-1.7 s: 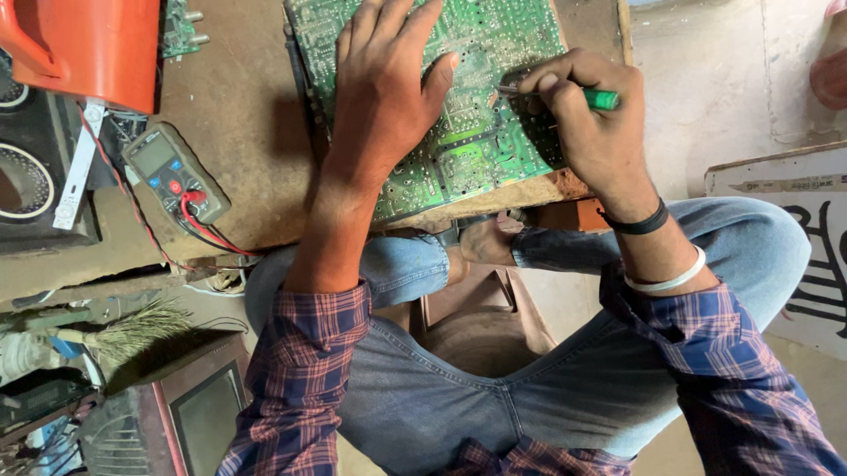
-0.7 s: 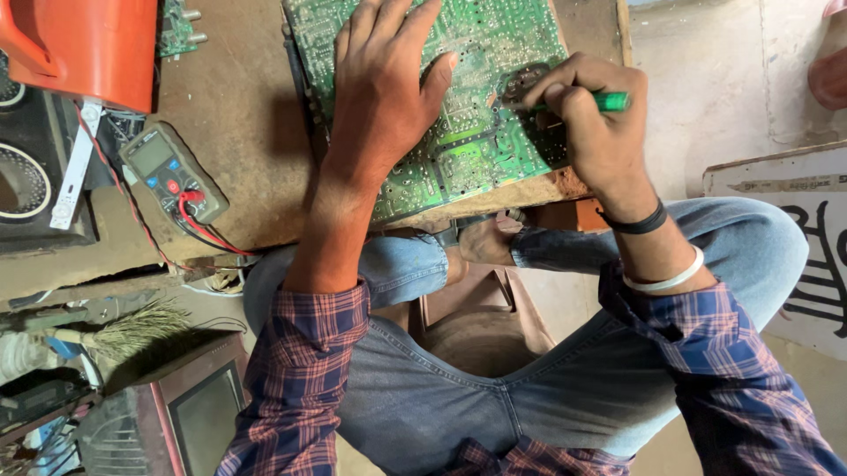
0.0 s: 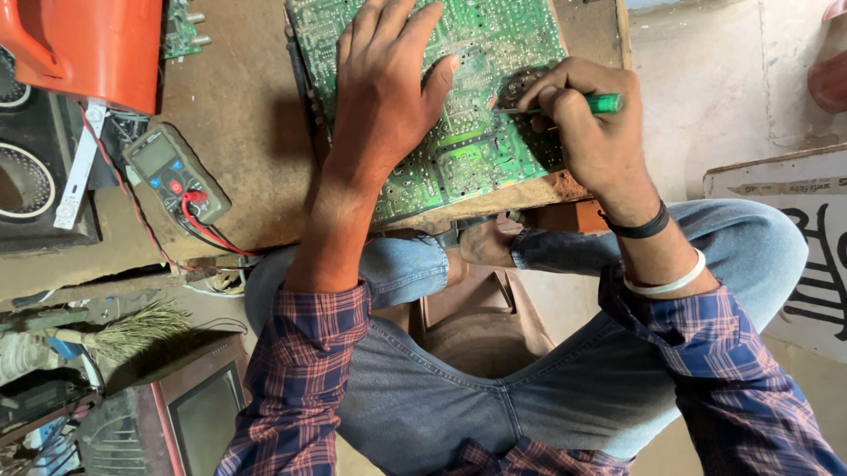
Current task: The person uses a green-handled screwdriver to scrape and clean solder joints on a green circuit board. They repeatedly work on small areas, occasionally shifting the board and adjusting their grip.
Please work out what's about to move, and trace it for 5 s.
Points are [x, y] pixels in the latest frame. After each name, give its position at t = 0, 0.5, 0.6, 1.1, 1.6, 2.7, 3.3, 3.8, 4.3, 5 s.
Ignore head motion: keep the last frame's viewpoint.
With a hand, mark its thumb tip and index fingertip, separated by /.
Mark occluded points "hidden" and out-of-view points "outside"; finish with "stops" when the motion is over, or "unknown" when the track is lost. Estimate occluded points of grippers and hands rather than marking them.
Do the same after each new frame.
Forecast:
green-handled screwdriver: [564, 107] [563, 102] [560, 105] [536, 145] [562, 95] [548, 123] [555, 99] [581, 84] [586, 79] [567, 98]
left hand: [452, 61]/[432, 1] [453, 59]/outside [453, 59]/outside [452, 58]/outside [450, 60]/outside [449, 55]/[428, 1] [446, 57]/outside [481, 113]/[498, 95] [485, 119]/[488, 105] [485, 116]/[480, 87]
right hand: [558, 89]/[530, 104] [562, 83]/[537, 102] [559, 86]/[534, 103] [531, 132]/[526, 134] [566, 73]/[538, 99] [542, 101]/[518, 112] [554, 78]/[527, 102] [596, 52]/[573, 74] [602, 52]/[573, 76] [571, 77]/[545, 105]

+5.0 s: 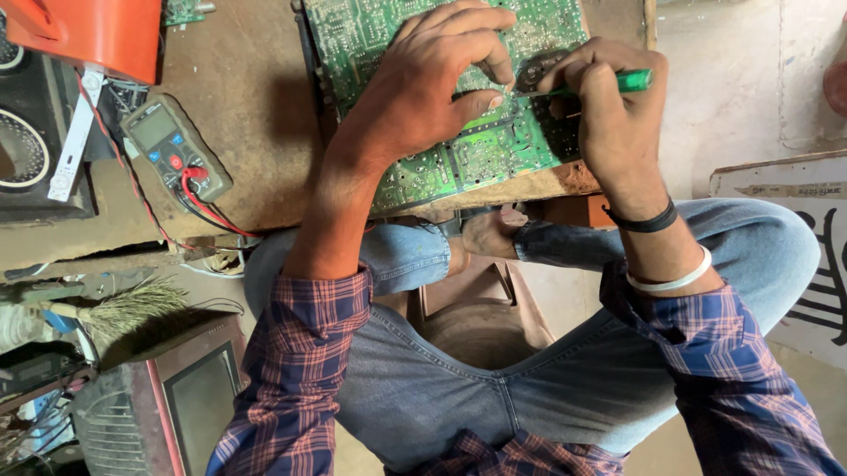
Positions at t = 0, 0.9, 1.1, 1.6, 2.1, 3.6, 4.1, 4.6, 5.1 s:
green-handled screwdriver: [588, 87] [571, 111] [570, 117] [563, 127] [561, 131] [587, 88] [542, 137] [569, 111] [575, 104]
green circuit board: [447, 74] [447, 74] [445, 74] [444, 72] [444, 71] [447, 70] [444, 57] [445, 49] [440, 65]
left hand: [500, 103]/[498, 72] [498, 106]/[510, 70] [501, 104]/[512, 71] [503, 105]/[512, 75] [500, 103]/[511, 76] [494, 106]/[506, 79] [485, 107]/[511, 85] [488, 105]/[512, 77] [497, 104]/[506, 65]
right hand: [593, 65]/[563, 94] [553, 75]/[555, 104] [550, 80]/[555, 107] [547, 90]/[542, 107] [547, 92]/[547, 107] [575, 55]/[560, 88] [520, 109]/[536, 119] [558, 76]/[565, 87] [575, 56]/[550, 92]

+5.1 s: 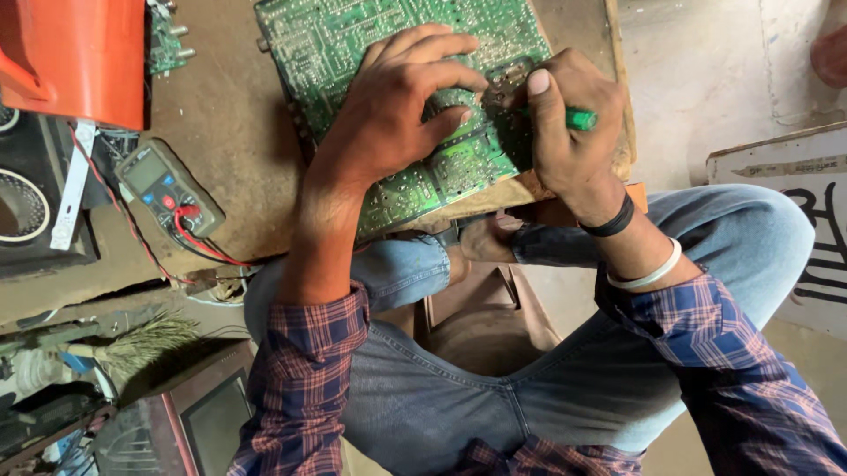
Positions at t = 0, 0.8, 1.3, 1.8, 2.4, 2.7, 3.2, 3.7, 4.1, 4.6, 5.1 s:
green-handled screwdriver: [548, 114] [562, 92] [562, 90] [561, 93] [560, 91] [561, 90] [560, 92] [562, 91] [559, 92] [556, 93] [564, 90]
left hand: [474, 119]/[478, 82] [467, 115]/[479, 92] stops
right hand: [541, 69]/[524, 103] [564, 46]/[533, 93] [572, 48]/[536, 83] [569, 52]/[533, 91] [568, 53]/[538, 88] [566, 55]/[538, 91] [567, 55]/[539, 95] [560, 53]/[534, 98] [561, 58]/[535, 99] [556, 53]/[534, 100] [558, 53]/[540, 95]

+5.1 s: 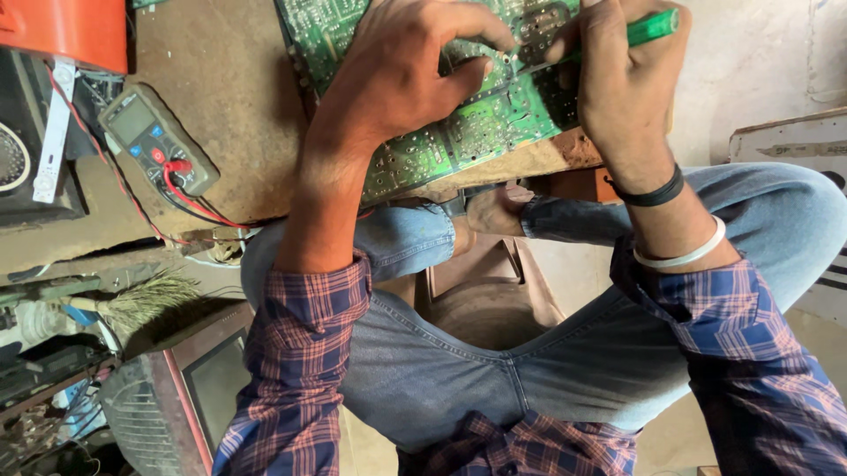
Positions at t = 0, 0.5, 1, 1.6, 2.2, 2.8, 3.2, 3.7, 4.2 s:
green-handled screwdriver: [601, 46] [595, 47] [598, 47] [589, 50] [595, 58] [585, 59] [595, 57] [595, 56] [588, 56]
right hand: outside/[572, 52] outside/[561, 56] outside/[566, 59] [549, 30]/[549, 54] [577, 44]/[543, 73] [567, 44]/[537, 71] [571, 45]/[539, 76] [566, 48]/[538, 74] [570, 45]/[538, 67]

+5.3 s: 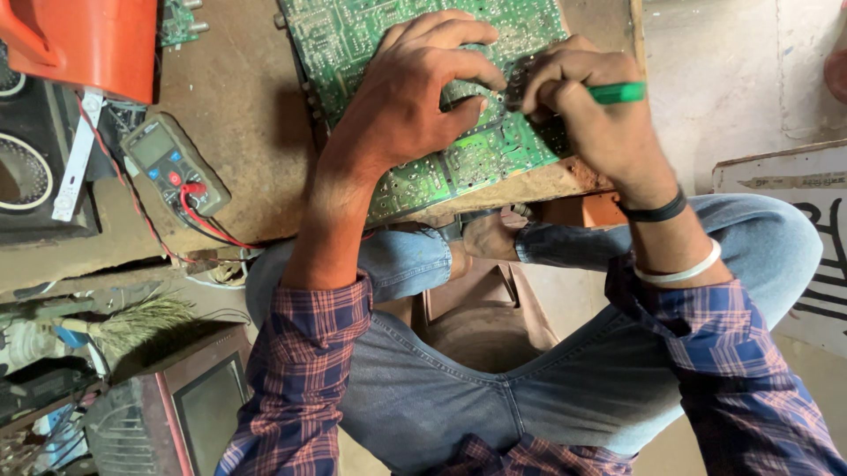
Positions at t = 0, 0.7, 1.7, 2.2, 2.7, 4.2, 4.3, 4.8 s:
green-handled screwdriver: [577, 97] [569, 95] [571, 101] [552, 114] [548, 108] [569, 73] stops
left hand: [477, 106]/[492, 84] [476, 104]/[490, 82] [481, 109]/[494, 82] [466, 118]/[486, 87] [460, 119]/[478, 92] [477, 110]/[491, 71] stops
right hand: [556, 84]/[532, 107] [553, 84]/[530, 108] [554, 94]/[530, 109] [530, 113]/[522, 108] [527, 109]/[529, 87] [541, 68]/[538, 90] stops

